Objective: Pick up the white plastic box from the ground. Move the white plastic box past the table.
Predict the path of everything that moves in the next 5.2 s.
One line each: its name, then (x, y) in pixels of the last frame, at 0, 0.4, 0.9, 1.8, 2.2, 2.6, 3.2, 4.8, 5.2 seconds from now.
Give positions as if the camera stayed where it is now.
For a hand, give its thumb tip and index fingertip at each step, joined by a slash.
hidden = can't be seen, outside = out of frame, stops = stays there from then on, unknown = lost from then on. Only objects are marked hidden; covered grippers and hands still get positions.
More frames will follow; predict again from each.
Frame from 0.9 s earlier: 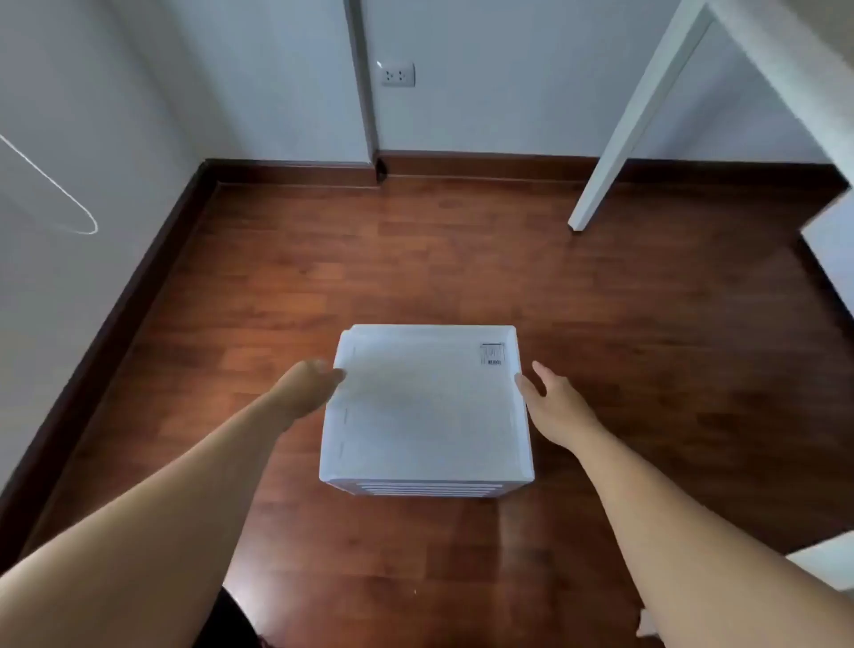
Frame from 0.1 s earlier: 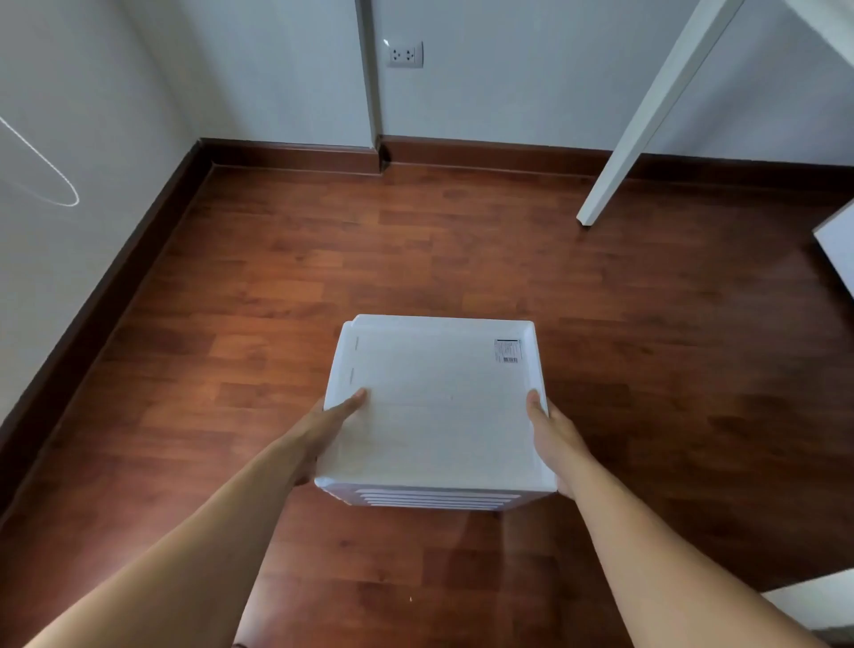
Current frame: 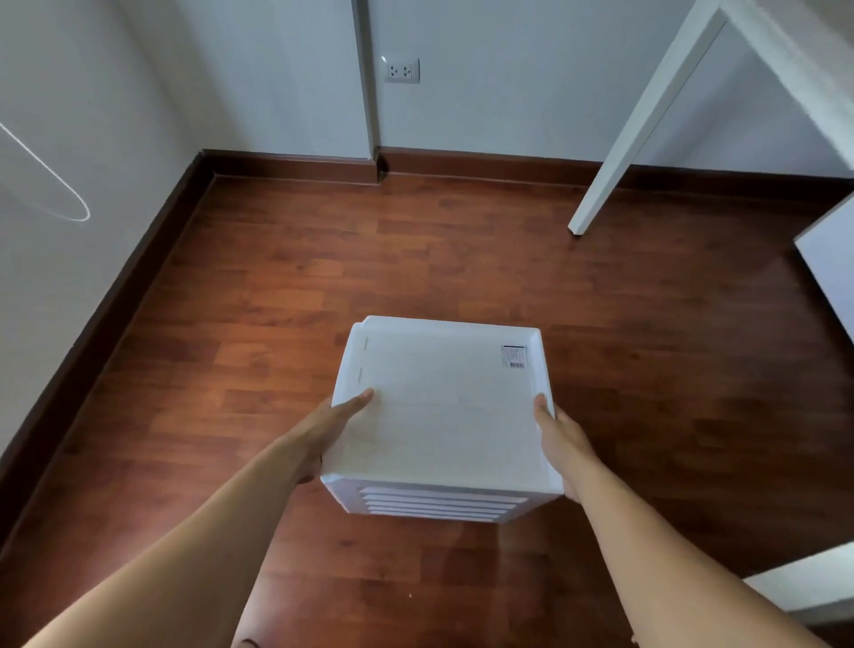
white plastic drawer box: (443, 413) (477, 162) hidden hidden hidden hidden hidden hidden hidden
left hand: (379, 392)/(375, 402) (282, 94)/(302, 170) unknown
right hand: (537, 394)/(526, 398) (748, 115)/(670, 181) unknown

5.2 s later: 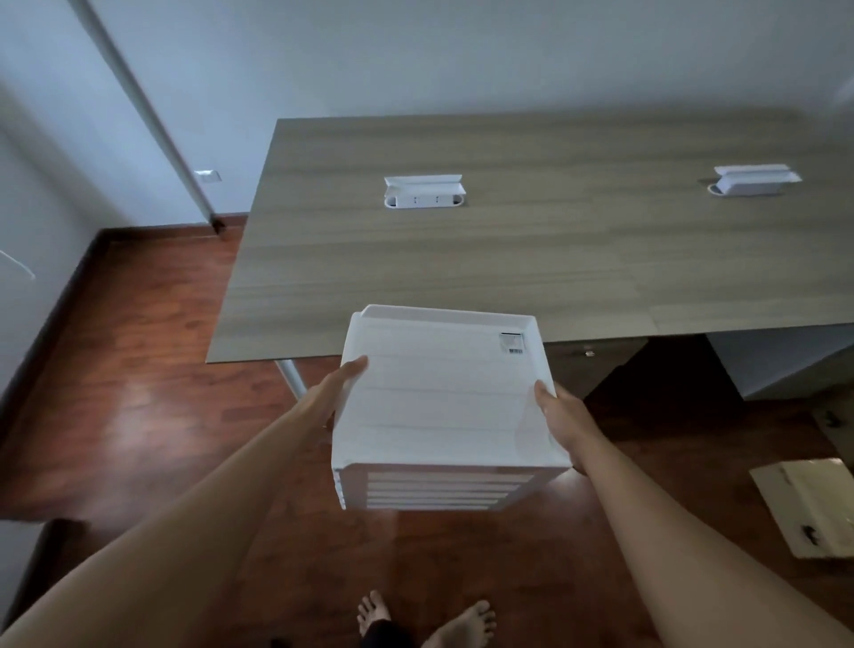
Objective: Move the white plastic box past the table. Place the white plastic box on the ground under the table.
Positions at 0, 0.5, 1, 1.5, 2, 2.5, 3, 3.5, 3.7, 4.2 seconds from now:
white plastic drawer box: (446, 405) (426, 414) (431, 429) (414, 427) (411, 424) (413, 412) (420, 416) (421, 398) (423, 394) (439, 387)
left hand: (375, 361)/(376, 382) (362, 369)/(354, 391) (380, 400)/(377, 430) (377, 407)/(372, 428) (375, 413)/(372, 430) (373, 388)/(360, 378) (375, 395)/(369, 399) (374, 399)/(374, 402) (380, 400)/(381, 404) (406, 402)/(404, 416)
right hand: (537, 385)/(525, 382) (499, 389)/(495, 397) (477, 407)/(485, 436) (455, 411)/(459, 424) (445, 405)/(454, 421) (441, 391)/(455, 408) (443, 385)/(459, 381) (416, 409)/(428, 391) (424, 402)/(432, 384) (441, 388)/(447, 374)

